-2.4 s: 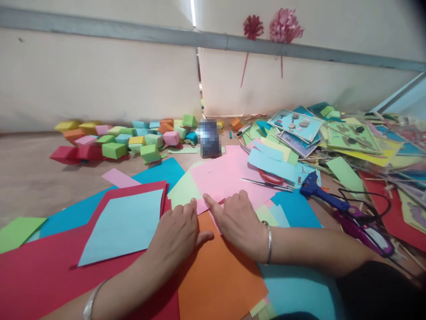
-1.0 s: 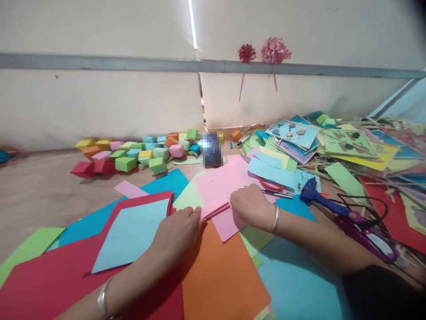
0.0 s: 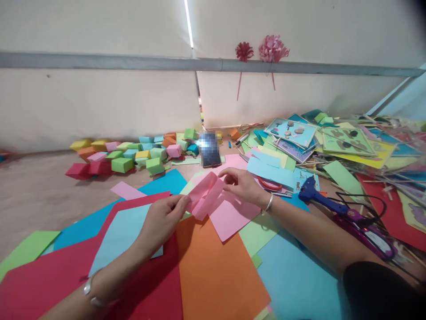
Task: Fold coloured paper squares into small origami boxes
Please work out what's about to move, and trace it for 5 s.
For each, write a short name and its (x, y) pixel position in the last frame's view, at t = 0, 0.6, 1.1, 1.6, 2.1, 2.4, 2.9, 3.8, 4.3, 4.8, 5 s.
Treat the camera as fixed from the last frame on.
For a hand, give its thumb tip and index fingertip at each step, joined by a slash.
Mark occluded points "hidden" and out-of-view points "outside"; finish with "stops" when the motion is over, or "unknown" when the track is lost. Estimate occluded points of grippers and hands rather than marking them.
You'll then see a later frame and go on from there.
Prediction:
folded pink paper square: (205, 196) (204, 195) (206, 196) (207, 195) (206, 194) (208, 197) (208, 201) (210, 202) (210, 203) (208, 204) (208, 213)
left hand: (189, 196)/(175, 214) (194, 202)/(190, 214) (192, 203)/(192, 193) (199, 217)/(200, 211) (198, 212)/(203, 214) (195, 213)/(200, 219) (193, 212)/(197, 219) (199, 206)/(202, 207) (200, 203)/(202, 195) (198, 203)/(203, 192) (195, 205)/(198, 213)
right hand: (224, 187)/(217, 178) (210, 203)/(195, 202) (219, 194)/(223, 199) (221, 204)/(218, 201) (218, 210)/(215, 201) (222, 214)/(221, 209) (216, 209)/(224, 212) (221, 202)/(223, 201) (220, 204)/(223, 200) (217, 203)/(215, 193) (219, 200)/(220, 205)

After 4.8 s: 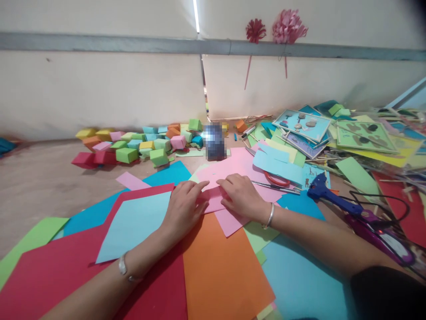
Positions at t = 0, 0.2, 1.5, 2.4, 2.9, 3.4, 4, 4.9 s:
folded pink paper square: (212, 197) (212, 206) (213, 206) (185, 198) (202, 205) (210, 199) (210, 205) (212, 206)
left hand: (203, 196)/(208, 185) (199, 198)/(202, 206) (197, 211)/(201, 213) (208, 200)/(205, 184) unknown
right hand: (222, 197)/(219, 187) (224, 194)/(225, 199) (229, 200)/(228, 203) (207, 214)/(207, 212) (215, 199)/(208, 197) (221, 186)/(224, 192) (219, 193)/(221, 200) (211, 205)/(215, 207)

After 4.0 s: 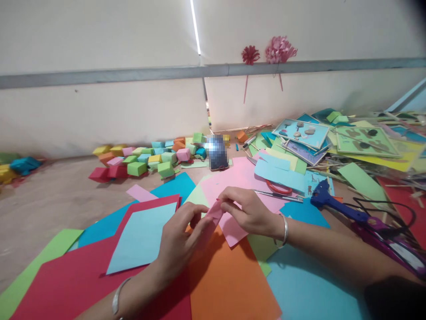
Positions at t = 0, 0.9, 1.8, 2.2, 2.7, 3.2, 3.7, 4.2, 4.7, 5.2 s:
folded pink paper square: (213, 215) (215, 216) (214, 212) (212, 204) (214, 209) (217, 217) (220, 218) stops
left hand: (207, 213)/(207, 216) (209, 219)/(209, 231) (208, 213)/(206, 208) (204, 207)/(200, 199) (208, 209)/(208, 209) (207, 211)/(212, 213) (210, 215)/(211, 215) (211, 217)/(217, 221) (208, 219)/(212, 227) (210, 222)/(220, 220)
right hand: (222, 202)/(224, 210) (214, 214)/(218, 216) (220, 203)/(222, 210) (225, 196)/(224, 200) (222, 201)/(222, 207) (228, 207)/(226, 213) (228, 209)/(228, 209) (227, 210)/(233, 211) (229, 206)/(231, 215) (231, 230)/(225, 222)

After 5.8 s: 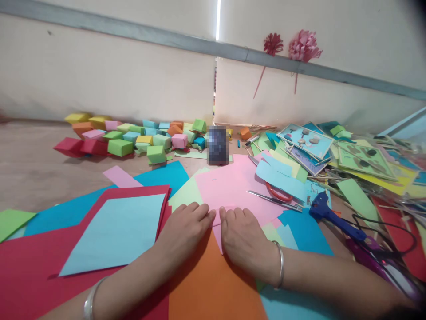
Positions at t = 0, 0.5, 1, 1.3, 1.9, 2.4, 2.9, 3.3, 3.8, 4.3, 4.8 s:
left hand: (197, 224)/(208, 222) (195, 223)/(209, 221) (195, 225)/(207, 223) (207, 229)/(215, 221) (206, 228)/(213, 223) (188, 233)/(200, 214) (186, 238)/(192, 232) (184, 236)/(193, 223) (179, 236)/(194, 215) (180, 234)/(189, 221) (196, 239)/(210, 218)
right hand: (229, 224)/(223, 218) (236, 223)/(232, 209) (235, 224)/(233, 230) (229, 225)/(227, 228) (232, 224)/(230, 231) (230, 229)/(232, 236) (228, 226)/(232, 237) (232, 224)/(233, 234) (241, 225)/(237, 229) stops

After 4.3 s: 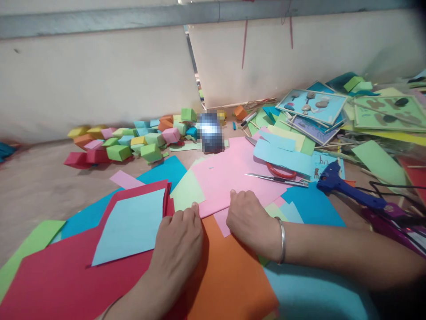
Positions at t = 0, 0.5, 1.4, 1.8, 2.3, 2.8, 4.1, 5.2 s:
folded pink paper square: (214, 205) (219, 203) (221, 205) (222, 206) (218, 206) (215, 207) (204, 188) (195, 208)
left hand: (183, 223)/(194, 210) (200, 227)/(212, 206) (200, 229)/(212, 207) (203, 226)/(216, 207) (197, 237)/(207, 225) (186, 236)/(196, 219) (208, 205)/(206, 198) (208, 206)/(204, 206)
right hand: (241, 209)/(240, 214) (241, 208)/(239, 213) (243, 218)/(234, 207) (242, 217)/(232, 202) (243, 217)/(233, 204) (244, 218)/(232, 204) (222, 190)/(216, 195) (207, 208)/(210, 202)

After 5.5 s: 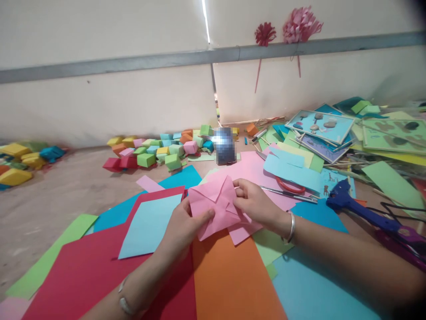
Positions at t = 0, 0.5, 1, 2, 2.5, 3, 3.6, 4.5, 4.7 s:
folded pink paper square: (215, 206) (212, 205) (214, 208) (217, 217) (224, 214) (220, 211) (222, 215) (217, 217) (218, 214)
left hand: (219, 208)/(212, 201) (218, 206)/(209, 199) (218, 210)/(211, 204) (224, 216)/(220, 208) (224, 218)/(219, 202) (204, 204)/(201, 187) (214, 211)/(219, 215) (180, 231)/(192, 242) (216, 237)/(208, 234)
right hand: (235, 204)/(224, 194) (232, 197)/(229, 188) (226, 202)/(229, 205) (231, 207)/(218, 191) (241, 182)/(241, 187) (249, 196)/(243, 199) (236, 203)/(238, 209) (241, 203)/(239, 209) (240, 207)/(239, 210)

